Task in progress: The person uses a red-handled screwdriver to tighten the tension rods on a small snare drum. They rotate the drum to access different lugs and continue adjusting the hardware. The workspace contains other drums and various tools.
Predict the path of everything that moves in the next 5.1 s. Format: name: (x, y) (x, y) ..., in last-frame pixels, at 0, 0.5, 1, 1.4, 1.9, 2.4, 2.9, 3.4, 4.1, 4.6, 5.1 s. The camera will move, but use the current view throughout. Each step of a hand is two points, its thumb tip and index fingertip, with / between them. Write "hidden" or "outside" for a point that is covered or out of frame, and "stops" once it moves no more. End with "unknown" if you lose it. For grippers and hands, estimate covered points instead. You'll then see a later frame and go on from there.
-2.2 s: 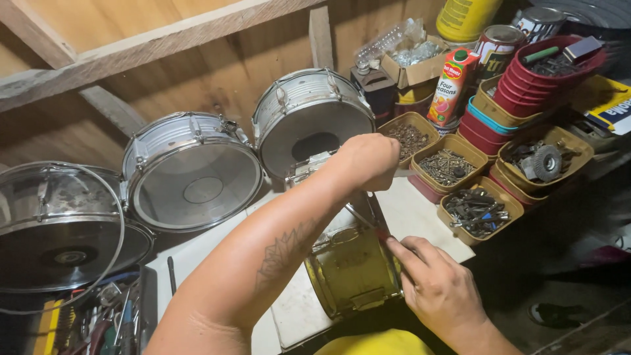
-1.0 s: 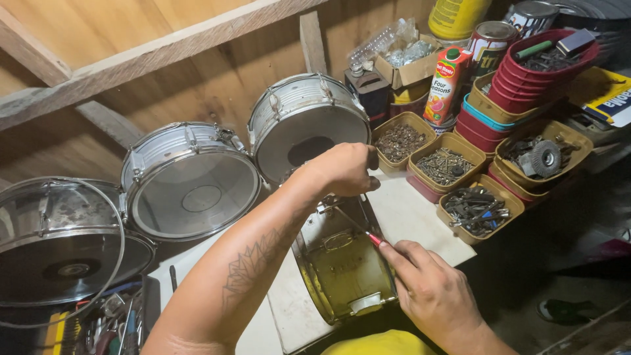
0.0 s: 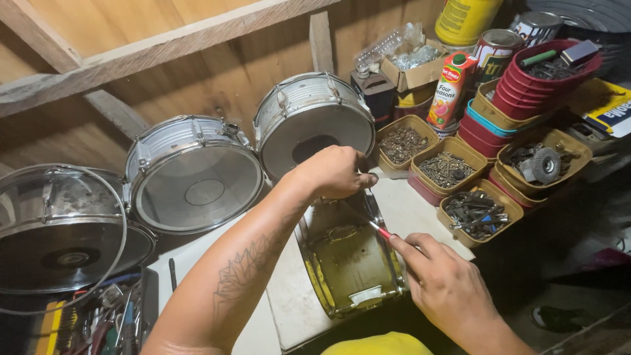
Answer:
small chrome snare drum with clear head: (343, 247) (343, 245) (343, 245) (343, 245) (343, 247) (350, 238) (354, 231) (342, 219) (340, 228) (336, 230) (314, 241)
red-handled screwdriver: (383, 233) (379, 230) (381, 238) (383, 238) (383, 238) (381, 235) (420, 260) (336, 234) (232, 246) (256, 301) (269, 268)
left hand: (377, 181)/(363, 163) (373, 177)/(364, 175) (371, 182)/(366, 184) (367, 181)/(370, 183) (377, 187)/(367, 182) (340, 172)/(331, 161) (334, 190)/(324, 172) (349, 226)/(366, 251) (248, 250)/(241, 245) (274, 302)/(273, 311) (306, 285)/(249, 248)
right hand: (407, 268)/(393, 239) (408, 265)/(386, 238) (410, 271)/(389, 243) (410, 268)/(392, 243) (413, 272)/(391, 245) (410, 273)/(391, 243) (443, 291)/(434, 265) (396, 245)/(385, 238) (363, 202)/(373, 177) (350, 208)/(361, 183) (321, 272)/(327, 229)

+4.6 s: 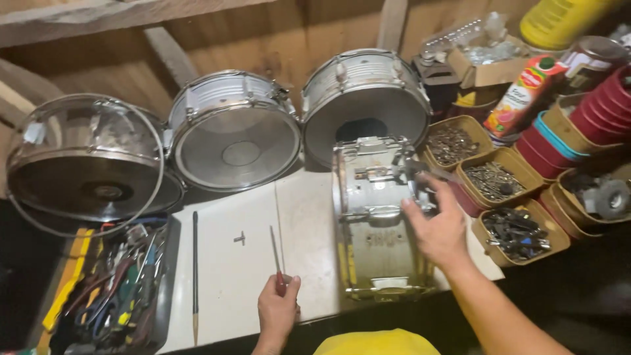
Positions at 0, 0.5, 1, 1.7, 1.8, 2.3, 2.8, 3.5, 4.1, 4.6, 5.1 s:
small chrome snare drum with clear head: (383, 221) (358, 228) (357, 221) (351, 216) (352, 217) (358, 224) (353, 227) (358, 223) (337, 258) (313, 253) (304, 253)
red-handled screwdriver: (279, 272) (307, 245) (304, 237) (258, 221) (259, 220) (257, 218) (267, 283) (287, 275) (258, 227) (259, 199) (255, 196)
left hand: (296, 278)/(294, 286) (344, 271)/(288, 220) (344, 273)/(280, 217) (273, 236)/(271, 210) (272, 234)/(269, 209) (271, 227)/(269, 206) (278, 273)/(278, 274) (303, 268)/(299, 267) (270, 247)/(262, 244) (259, 216)/(256, 212) (262, 201)/(268, 200)
right hand: (405, 201)/(419, 178) (364, 261)/(378, 219) (359, 273)/(357, 230) (359, 165)/(353, 144) (361, 170)/(356, 149) (367, 167)/(359, 145) (364, 166)/(364, 148) (380, 171)/(384, 156) (402, 228)/(407, 226) (383, 258)/(388, 253) (367, 282)/(368, 274)

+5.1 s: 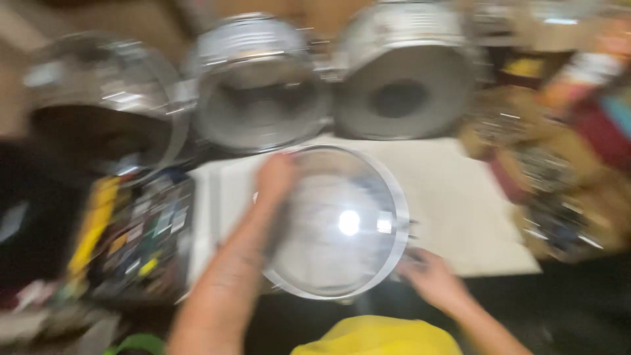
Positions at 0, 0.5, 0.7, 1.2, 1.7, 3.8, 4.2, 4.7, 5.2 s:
red-handled screwdriver: (286, 158) (370, 223) (420, 228) (508, 261) (485, 272) (481, 267) (497, 265) (495, 263) (504, 272)
pliers with dark red handles: hidden hidden hidden (136, 224) (155, 222) hidden (262, 255) (401, 283) (404, 272)
left hand: (293, 163)/(299, 162) (300, 218)/(301, 202) (165, 220)/(161, 209) (140, 223)/(131, 224) (153, 232)/(139, 228) unknown
right hand: (398, 260)/(399, 251) (363, 261)/(362, 247) (410, 264)/(405, 245) (494, 286)/(497, 278) (491, 298)/(492, 298) (478, 287)/(488, 297) (502, 286)/(509, 289) (513, 284)/(517, 282) (524, 294)/(519, 285)

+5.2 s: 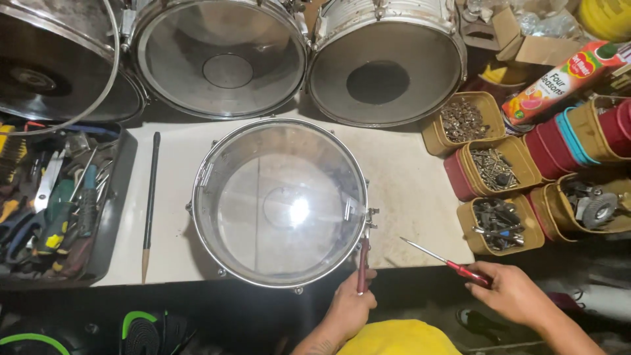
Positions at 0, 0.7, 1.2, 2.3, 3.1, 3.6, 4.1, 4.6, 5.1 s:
red-handled screwdriver: (454, 265) (451, 268) (443, 258) (430, 234) (429, 233) stops
pliers with dark red handles: (363, 262) (366, 250) stops
left hand: (373, 301)/(374, 275) (374, 287)/(376, 271) (369, 282)/(375, 276) (373, 282)/(377, 280) (372, 282)/(377, 282) stops
right hand: (469, 287)/(465, 279) (467, 290)/(466, 287) (458, 278)/(457, 273) (448, 246)/(441, 234) (448, 246)/(441, 233) (446, 245)/(439, 230) (446, 246)/(439, 231) (446, 246)/(438, 231) (443, 245)/(452, 246)

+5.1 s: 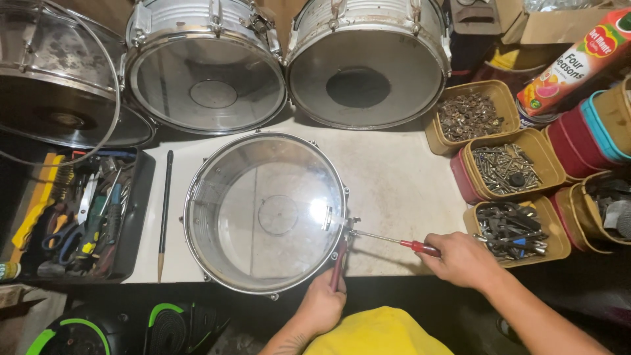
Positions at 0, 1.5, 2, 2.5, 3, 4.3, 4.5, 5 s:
small chrome snare drum with clear head: (265, 213) (265, 213) (265, 213) (265, 213) (285, 218) (333, 208) (332, 201) (332, 201)
red-handled screwdriver: (406, 244) (408, 250) (397, 203) (339, 159) (363, 184) (350, 291) (343, 285) (337, 311)
pliers with dark red handles: (339, 263) (339, 267) (327, 287) (207, 298) (210, 282) (195, 227) (207, 276) (264, 319)
left hand: (335, 296)/(339, 294) (339, 302)/(348, 291) (320, 333)/(335, 307) (246, 311)/(236, 303) (237, 303)/(234, 295) (204, 254)/(208, 243) (216, 300)/(218, 292) (272, 353)/(279, 337)
right hand: (424, 256)/(436, 257) (424, 263)/(437, 264) (394, 217)/(410, 223) (333, 174)/(337, 179) (357, 199)/(370, 212) (329, 301)/(332, 291) (322, 300)/(327, 289) (342, 334)/(343, 328)

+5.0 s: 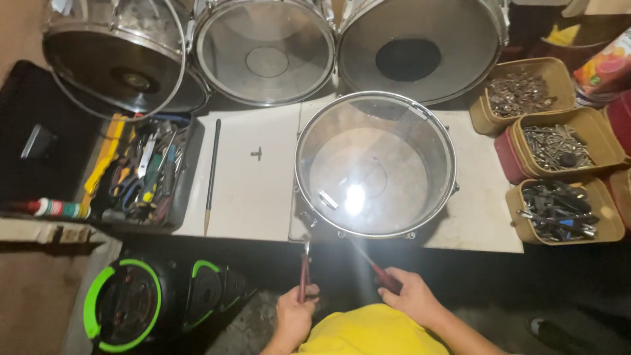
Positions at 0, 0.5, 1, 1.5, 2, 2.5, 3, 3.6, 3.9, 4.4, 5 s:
red-handled screwdriver: (377, 269) (334, 267) (308, 274) (284, 280) (262, 259) (300, 226) (300, 225) (303, 226) (302, 226) (302, 226) (293, 232)
pliers with dark red handles: (305, 273) (340, 262) (317, 260) (318, 265) (348, 258) (342, 252) (340, 247) stops
left hand: (311, 303)/(318, 290) (351, 309)/(344, 291) (330, 304)/(320, 303) (309, 300)/(307, 293) (285, 266)/(276, 275) (311, 229)/(307, 229) (310, 231)/(307, 231) (310, 232)/(308, 231) (309, 232)/(307, 231) (309, 233)/(308, 231) (307, 234)/(300, 236)
right hand: (381, 290)/(381, 285) (344, 298)/(325, 274) (323, 289)/(310, 270) (327, 293)/(328, 285) (363, 287)/(343, 272) (356, 277)/(339, 262) (355, 271)/(339, 260) (360, 266)/(347, 260) (363, 266)/(360, 266) (365, 267)/(348, 262) (360, 267)/(358, 260)

